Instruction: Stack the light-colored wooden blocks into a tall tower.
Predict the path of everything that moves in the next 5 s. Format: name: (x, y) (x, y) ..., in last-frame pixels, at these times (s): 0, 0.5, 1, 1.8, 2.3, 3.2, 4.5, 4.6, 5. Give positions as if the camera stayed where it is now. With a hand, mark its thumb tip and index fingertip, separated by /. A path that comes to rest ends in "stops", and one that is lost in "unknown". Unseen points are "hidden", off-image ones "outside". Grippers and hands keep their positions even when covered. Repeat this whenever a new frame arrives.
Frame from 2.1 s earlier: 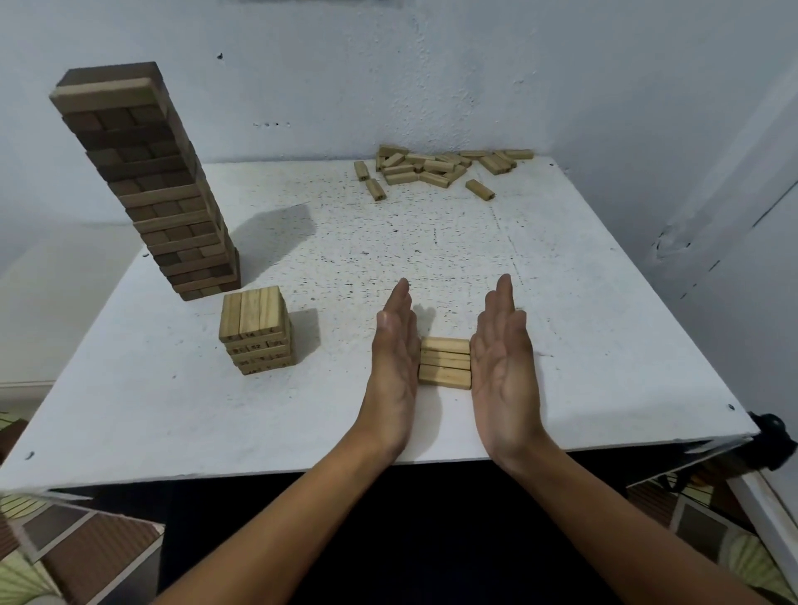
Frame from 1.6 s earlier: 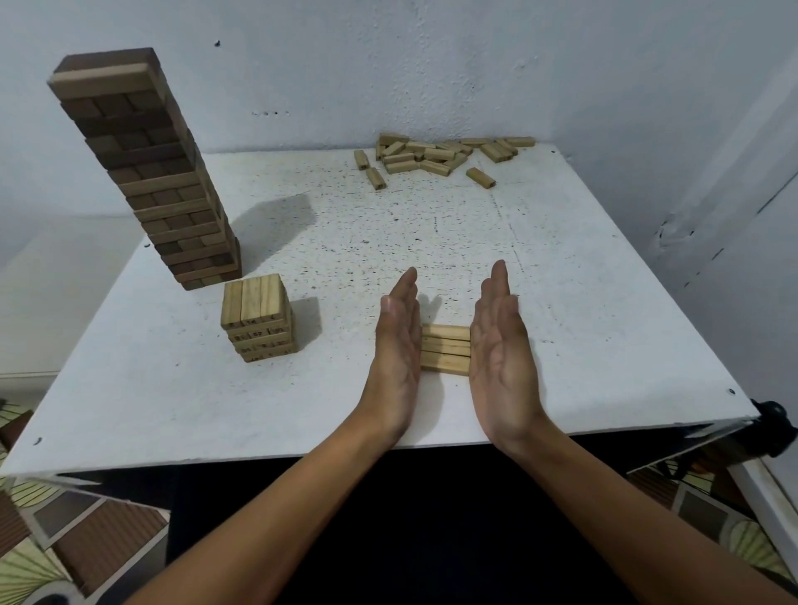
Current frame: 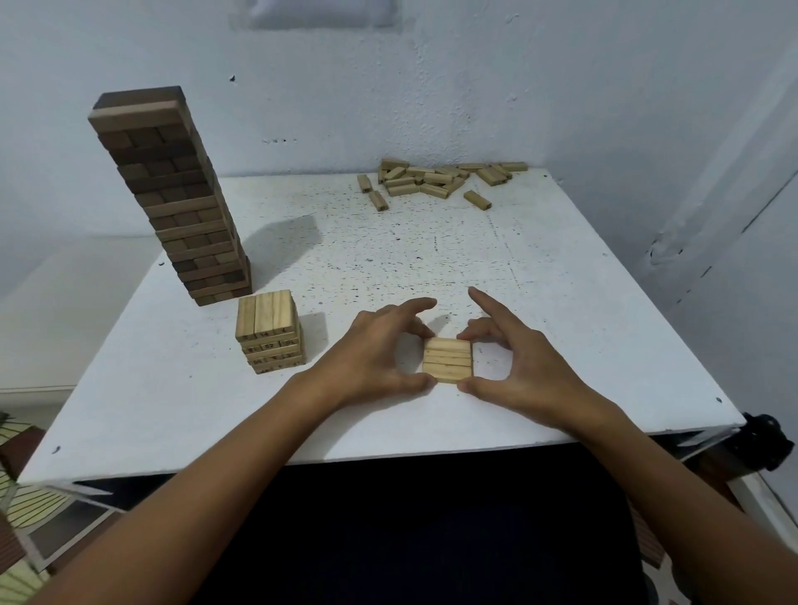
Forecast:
row of three light wooden blocks: (446, 359) (404, 298) (270, 287) (264, 305) stops
left hand: (434, 383)/(434, 303) (397, 323)/(396, 239) (261, 317)/(247, 240) (253, 328)/(242, 262) (252, 329)/(244, 266) (269, 294)/(268, 251) (415, 219)/(402, 182) (420, 219)/(403, 186) (429, 226)/(406, 198)
right hand: (457, 385)/(467, 288) (415, 322)/(417, 222) (284, 306)/(269, 208) (280, 323)/(263, 228) (280, 326)/(265, 230) (295, 268)/(287, 224) (428, 204)/(436, 181) (428, 205)/(438, 184) (430, 217)/(442, 193)

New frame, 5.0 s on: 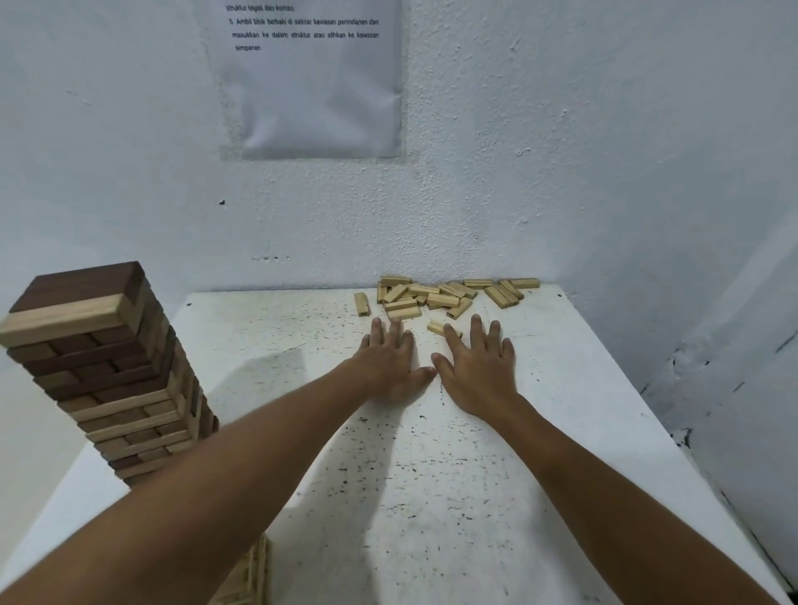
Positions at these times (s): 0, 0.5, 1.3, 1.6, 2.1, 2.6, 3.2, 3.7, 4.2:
row of three light wooden blocks: (439, 331) (459, 376) (464, 518) (460, 547) (453, 561) (452, 570) (451, 578) stops
left hand: (434, 367)/(408, 325) (466, 421)/(449, 382) (457, 542)/(457, 551) (453, 572)/(426, 595) outside/(448, 545) outside/(456, 489) outside/(452, 514) outside/(444, 509) outside/(442, 500)
right hand: (436, 352)/(449, 321) (472, 403)/(473, 373) (510, 535)/(478, 537) (507, 526)/(527, 554) (479, 552)/(468, 518) outside/(462, 506) outside/(455, 511) outside/(460, 502) outside/(457, 496)

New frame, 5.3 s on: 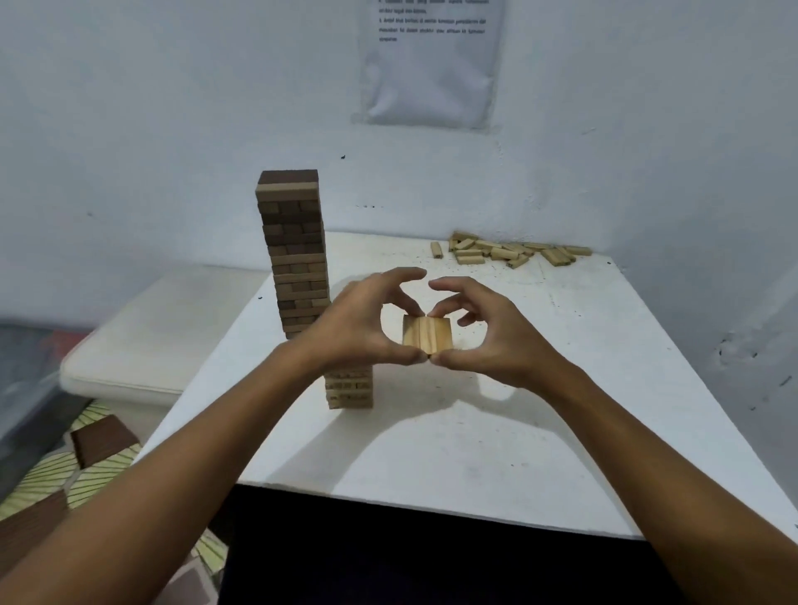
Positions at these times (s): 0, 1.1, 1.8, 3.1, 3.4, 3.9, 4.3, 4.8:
row of three light wooden blocks: (426, 334) (346, 342) stops
left hand: (430, 357)/(427, 270) (340, 363)/(340, 296) (343, 365)/(344, 301) (343, 368)/(342, 301) (341, 367)/(341, 301) (342, 366)/(342, 305) stops
right hand: (432, 359)/(428, 288) (350, 361)/(343, 294) (350, 362)/(342, 297) (363, 366)/(356, 296) stops

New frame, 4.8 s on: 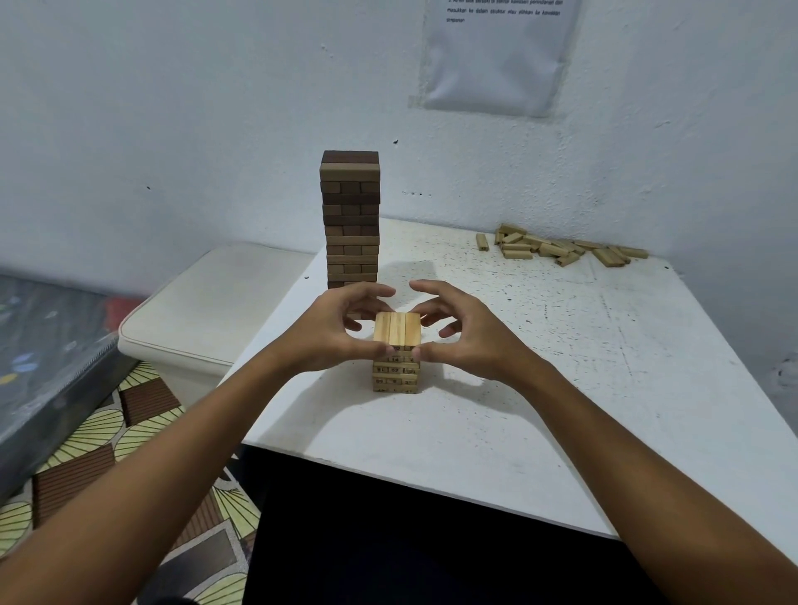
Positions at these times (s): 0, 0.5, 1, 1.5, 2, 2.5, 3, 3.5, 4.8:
left hand: (392, 352)/(394, 293) (392, 350)/(394, 293) (394, 355)/(394, 294) (389, 352)/(392, 295) (415, 301)/(413, 270) (558, 307)/(560, 275) (582, 299)/(578, 279) (586, 272)/(572, 246) (576, 331)/(574, 321)
right hand: (414, 353)/(412, 285) (412, 352)/(410, 286) (411, 354)/(409, 287) (410, 355)/(409, 286) (440, 304)/(438, 267) (570, 311)/(572, 279) (611, 300)/(613, 282) (594, 267)/(610, 248) (624, 335)/(613, 332)

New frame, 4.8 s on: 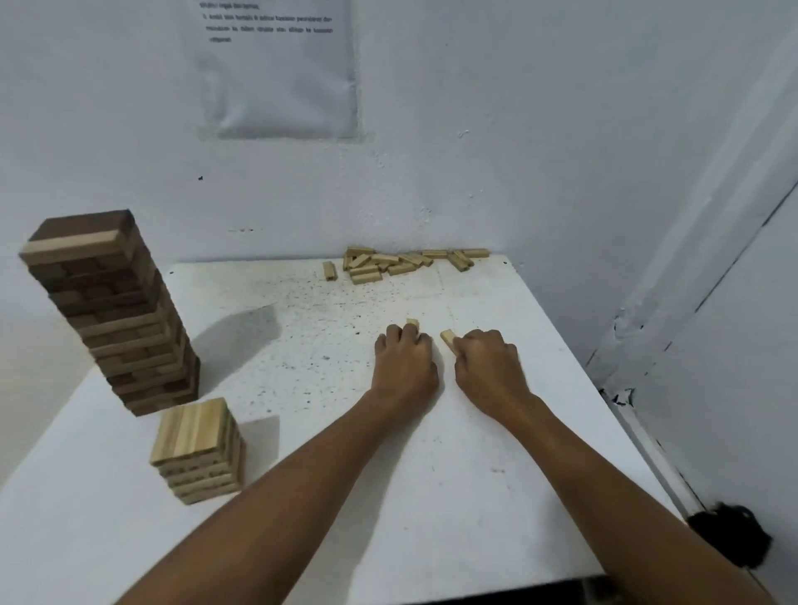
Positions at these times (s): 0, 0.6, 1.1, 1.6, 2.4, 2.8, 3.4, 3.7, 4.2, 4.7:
row of three light wooden blocks: (430, 334) (419, 425) (402, 473) (403, 474) (402, 475) (402, 478) (388, 473) (385, 476) (386, 476) (390, 469)
left hand: (423, 356)/(422, 343) (413, 435)/(397, 454) (408, 495)/(398, 488) (406, 496)/(399, 477) (402, 496)/(407, 427) (442, 505)/(409, 411) (394, 493)/(406, 391) (342, 416)/(358, 372) (330, 421)/(350, 373) (378, 494)/(374, 401)
right hand: (466, 350)/(460, 347) (431, 427)/(430, 425) (419, 481)/(422, 472) (416, 497)/(417, 478) (411, 500)/(409, 427) (443, 457)/(423, 415) (436, 465)/(419, 448) (444, 403)/(430, 374) (435, 407)/(423, 368) (408, 470)/(399, 403)

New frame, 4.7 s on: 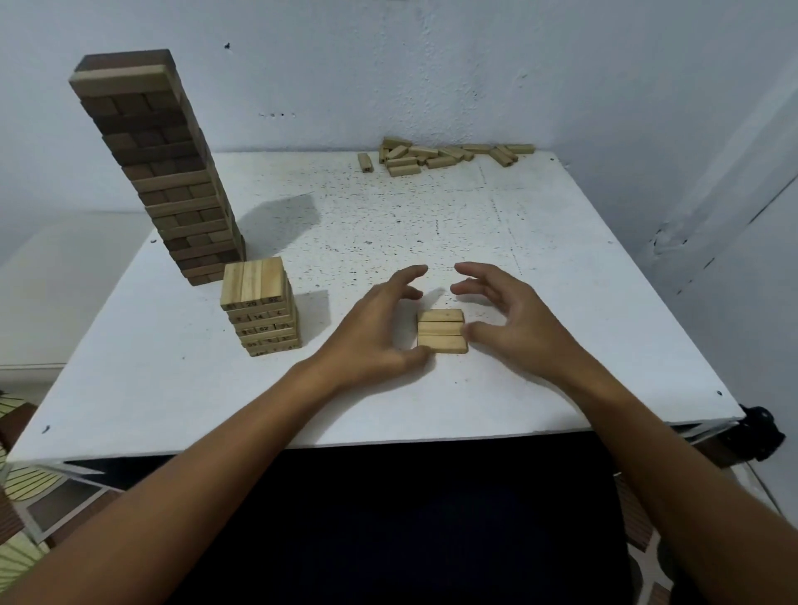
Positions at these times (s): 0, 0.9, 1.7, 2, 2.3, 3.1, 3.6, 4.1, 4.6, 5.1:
row of three light wooden blocks: (441, 331) (441, 330) (449, 316) (416, 260) (323, 237) (244, 264) (247, 272) stops
left hand: (431, 350)/(426, 270) (428, 349)/(423, 271) (441, 343)/(424, 271) (407, 286)/(387, 212) (313, 264)/(292, 189) (236, 288)/(209, 227) (236, 296)/(216, 238) (240, 299)/(218, 237) (236, 295)/(223, 232) (156, 259)/(219, 250)
right hand: (459, 332)/(451, 271) (461, 354)/(462, 266) (464, 343)/(466, 255) (439, 286)/(440, 189) (349, 263)/(339, 166) (274, 288)/(257, 203) (273, 295)/(258, 209) (273, 294)/(255, 209) (268, 292)/(263, 208) (298, 240)/(242, 262)

